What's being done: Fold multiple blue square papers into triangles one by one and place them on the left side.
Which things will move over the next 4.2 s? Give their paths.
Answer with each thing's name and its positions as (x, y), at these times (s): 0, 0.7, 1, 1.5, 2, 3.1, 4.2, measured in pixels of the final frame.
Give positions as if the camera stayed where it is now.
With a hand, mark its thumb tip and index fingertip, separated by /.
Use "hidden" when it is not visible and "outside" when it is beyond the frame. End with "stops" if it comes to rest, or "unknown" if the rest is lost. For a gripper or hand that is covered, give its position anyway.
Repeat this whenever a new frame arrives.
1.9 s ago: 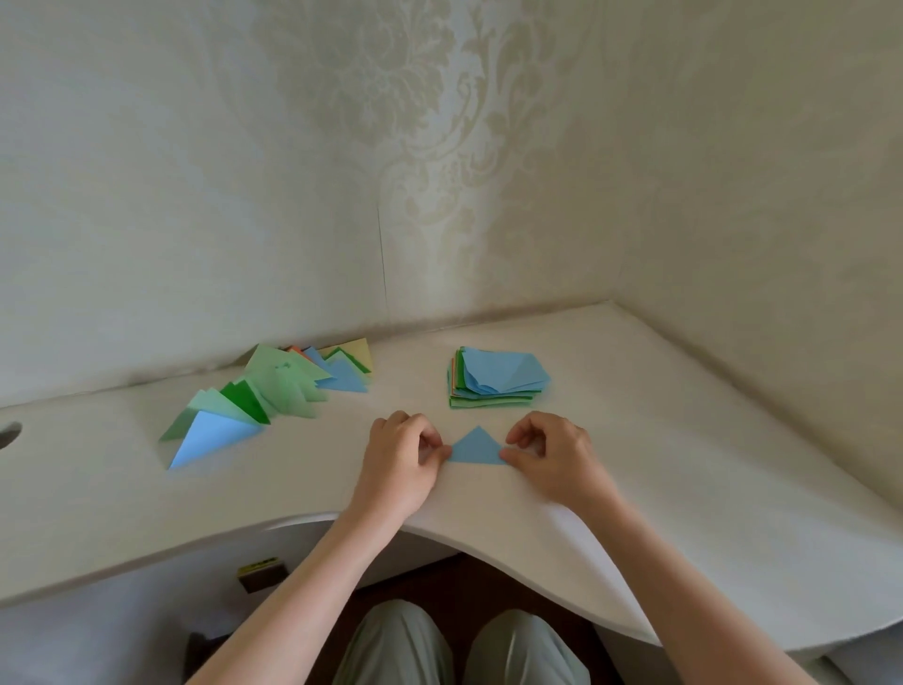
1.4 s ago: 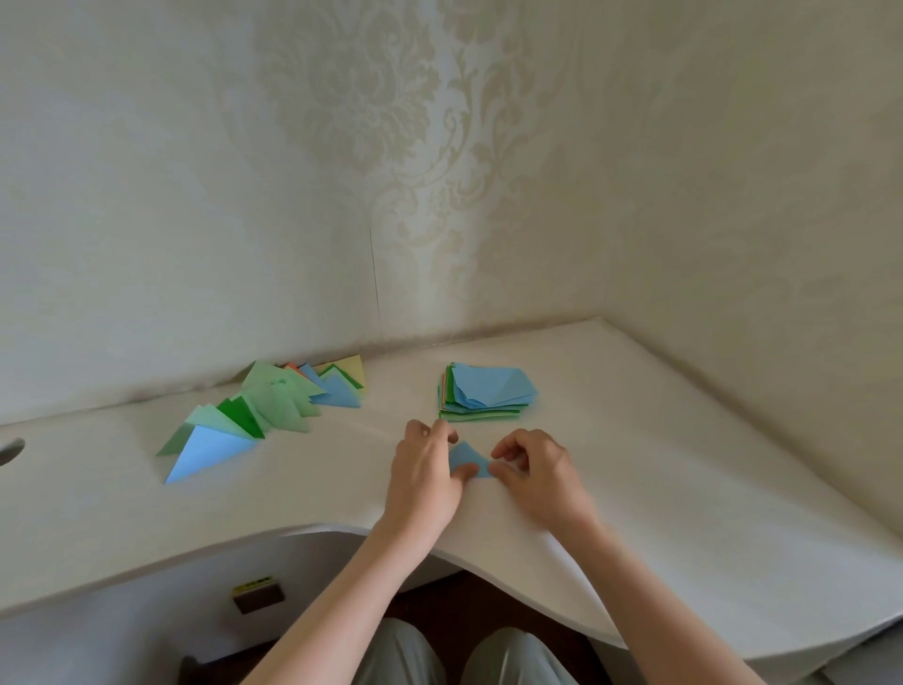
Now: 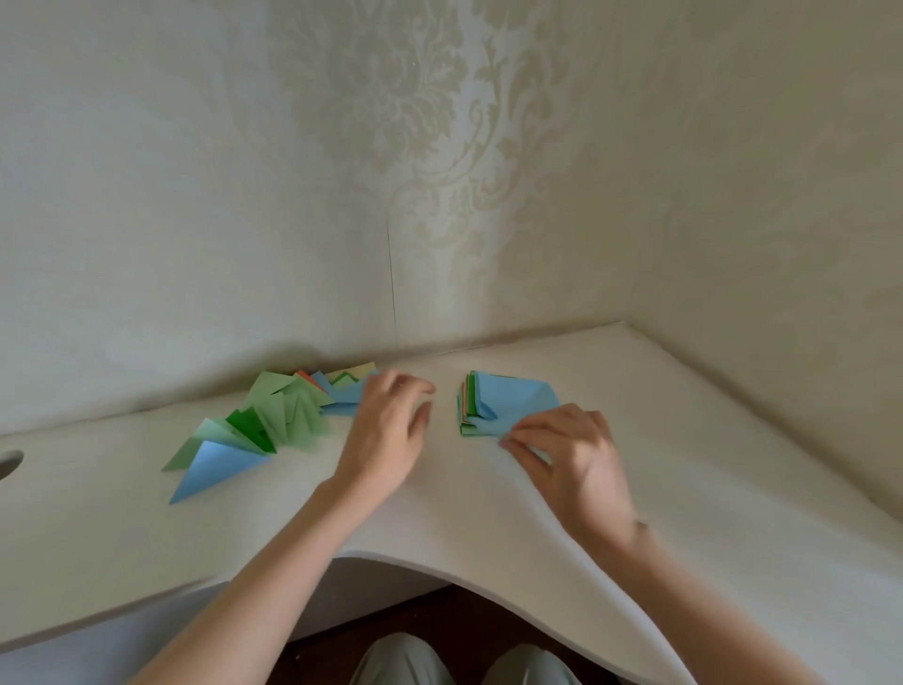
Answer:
blue square paper: (505, 421) (514, 452) (512, 456) (512, 458) (503, 462) (507, 469) (475, 468)
left hand: (426, 406)/(430, 393) (493, 475)/(497, 459) (493, 472)/(499, 455) (474, 479)/(500, 465) (477, 482)/(493, 479) (484, 470)/(491, 454) (451, 470)/(453, 458)
right hand: (509, 438)/(514, 439) (502, 480)/(505, 469) (501, 482)/(509, 462) (501, 481)/(508, 478) (519, 484)/(520, 473) (519, 489)/(523, 462) (486, 459)/(494, 444)

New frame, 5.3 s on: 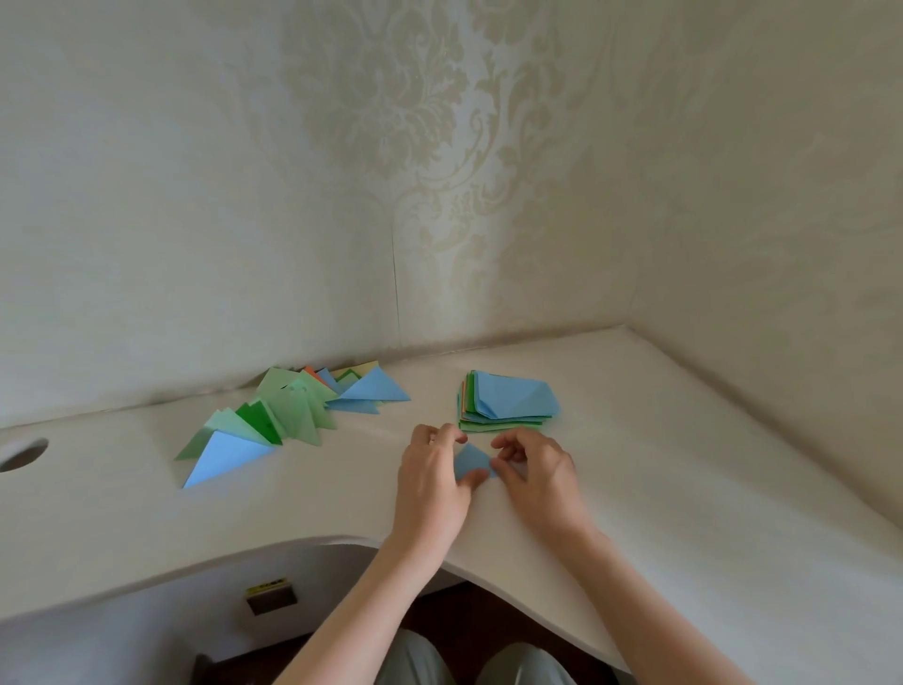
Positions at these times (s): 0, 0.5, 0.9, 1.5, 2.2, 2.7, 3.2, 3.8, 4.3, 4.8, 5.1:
blue square paper: (473, 462) (438, 444) (364, 409) stops
blue square paper: (515, 395) (515, 395) (508, 392) (517, 445) (523, 443) (521, 443) (509, 454) (503, 463) (501, 464) (509, 461) (510, 472)
left hand: (486, 464)/(466, 438) (430, 436)/(434, 417) (356, 411)/(354, 400) (459, 452)/(465, 445) (506, 470)/(513, 464) (488, 471)/(509, 461) (465, 480)/(493, 463) (486, 475)/(491, 458) (487, 472)/(480, 453) (501, 482)/(509, 470) (542, 517)/(511, 473)
right hand: (493, 462)/(493, 446) (503, 424)/(507, 414) (498, 411)/(500, 417) (512, 484)/(516, 486) (509, 475)/(514, 453) (513, 475)/(512, 463) (516, 478)/(517, 485) (513, 487)/(523, 491) (507, 490)/(524, 478) (516, 491)/(525, 479) (558, 502)/(531, 452)

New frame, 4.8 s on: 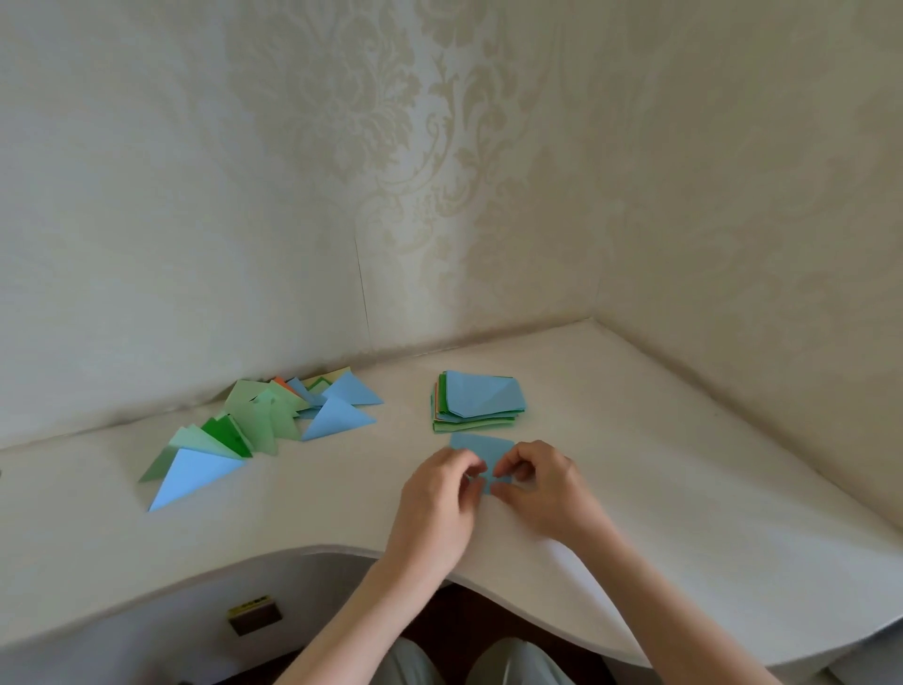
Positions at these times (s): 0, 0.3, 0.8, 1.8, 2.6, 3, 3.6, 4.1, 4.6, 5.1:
blue square paper: (483, 458) (483, 469) (444, 475) (441, 469) (446, 468) (339, 434) (337, 425) (330, 422) stops
blue square paper: (484, 394) (484, 394) (484, 394) (484, 394) (484, 394) (484, 394) (475, 391) (473, 392) (487, 445) (485, 444)
left hand: (475, 479)/(483, 467) (515, 510)/(485, 469) (419, 492)/(424, 478) (405, 474)/(410, 460) (432, 457)/(439, 444) (326, 431)/(319, 424) (314, 436)/(322, 434) (369, 438)/(349, 439) (459, 483)/(464, 472) (468, 477)/(468, 474)
right hand: (492, 487)/(500, 474) (531, 494)/(503, 447) (463, 481)/(455, 459) (471, 474)/(471, 457) (467, 472)/(468, 457) (463, 409)/(472, 381) (465, 414)/(463, 420) (474, 411)/(478, 409) (473, 482)/(477, 485) (473, 478)/(477, 467)

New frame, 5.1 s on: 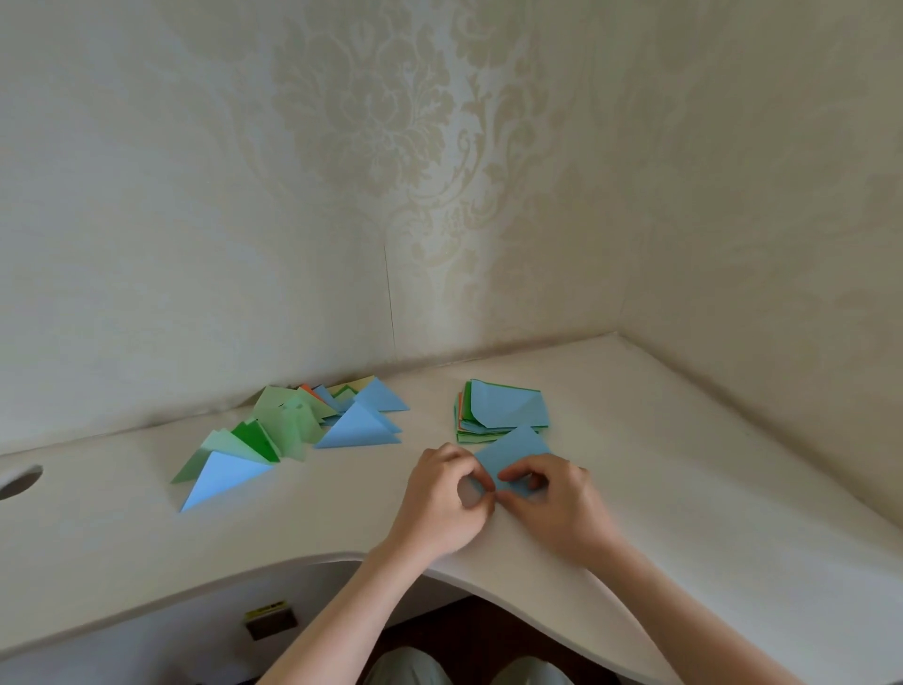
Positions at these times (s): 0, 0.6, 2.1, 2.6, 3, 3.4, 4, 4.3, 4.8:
blue square paper: (509, 456) (507, 458) (497, 471) (502, 476) (509, 477) (489, 498) (451, 477) (451, 474) (453, 482)
left hand: (493, 489)/(492, 486) (469, 483)/(488, 473) (495, 483)/(487, 462) (463, 482)/(481, 465) (524, 513)/(516, 484) (491, 521)/(484, 498) (442, 482)/(433, 470) (452, 475)/(434, 464) (419, 485)/(420, 474)
right hand: (497, 491)/(502, 479) (501, 493)/(498, 482) (502, 495)/(521, 494) (519, 501)/(521, 485) (533, 504)/(517, 481) (541, 519)/(496, 472) (471, 481)/(481, 475) (459, 475)/(476, 465) (491, 489)/(491, 470)

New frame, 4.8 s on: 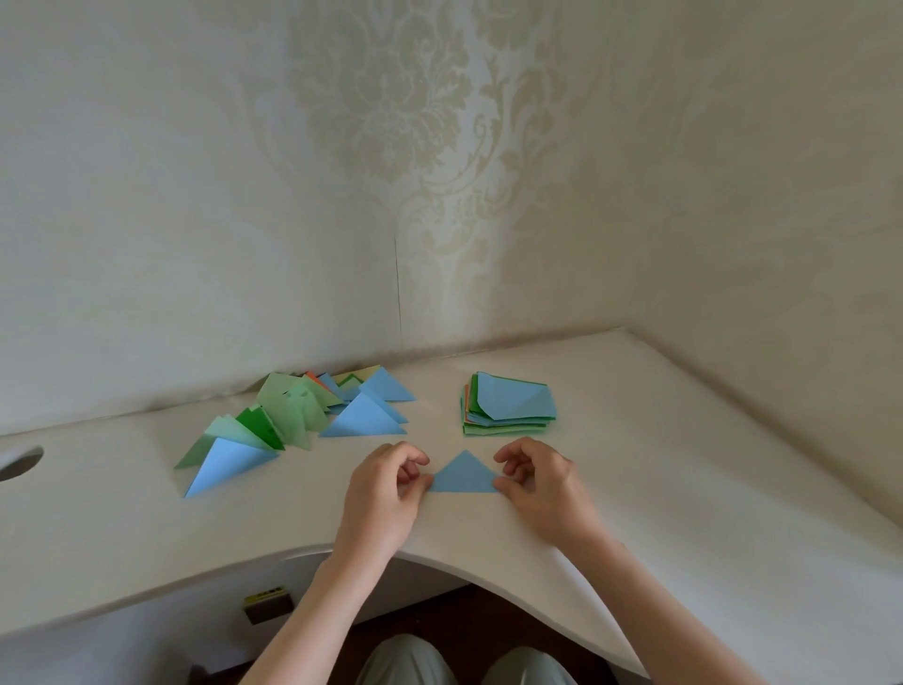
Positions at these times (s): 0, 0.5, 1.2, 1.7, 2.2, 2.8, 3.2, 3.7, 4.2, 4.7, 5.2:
blue square paper: (464, 476) (472, 476) (386, 434) (365, 425) stops
blue square paper: (514, 397) (514, 397) (514, 397) (507, 395) (512, 432) (518, 449) (513, 449) (511, 453) (509, 460) (504, 472) (501, 471)
left hand: (424, 477)/(426, 466) (460, 467)/(442, 447) (366, 433)/(366, 435) (354, 442)/(352, 431) (371, 446)/(374, 436) (491, 474)/(495, 452) (490, 477)/(500, 452) (455, 480)/(487, 454) (481, 479)/(494, 476) (497, 487)/(497, 468) (493, 474)/(485, 450)
right hand: (497, 482)/(498, 463) (497, 479)/(491, 464) (497, 416)/(503, 396) (500, 408)/(498, 415) (516, 459)/(515, 462) (500, 485)/(502, 484) (493, 483)/(498, 458) (494, 486)/(502, 478) (518, 479)/(518, 486) (514, 493)/(524, 501) (503, 495)/(524, 483)

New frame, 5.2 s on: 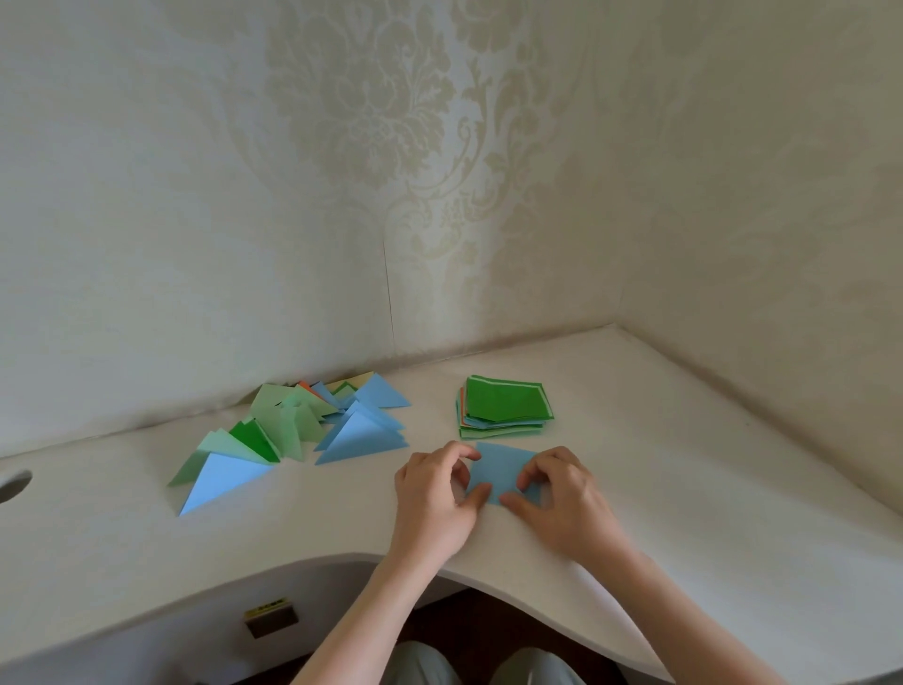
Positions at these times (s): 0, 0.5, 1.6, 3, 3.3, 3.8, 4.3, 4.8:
blue square paper: (499, 473) (501, 475) (473, 478) (456, 479) (456, 480) (458, 478) (365, 446) (370, 440)
left hand: (491, 477)/(482, 453) (469, 479)/(478, 463) (453, 498)/(456, 490) (418, 482)/(425, 468) (421, 476)/(425, 468) (455, 480)/(452, 460) (348, 445)/(348, 429) (355, 454)/(360, 449)
right hand: (502, 497)/(522, 485) (518, 500)/(526, 485) (505, 506)/(489, 469) (476, 481)/(484, 456) (485, 480)/(487, 462) (482, 482)/(483, 468) (479, 419)/(490, 392) (488, 418)/(490, 430)

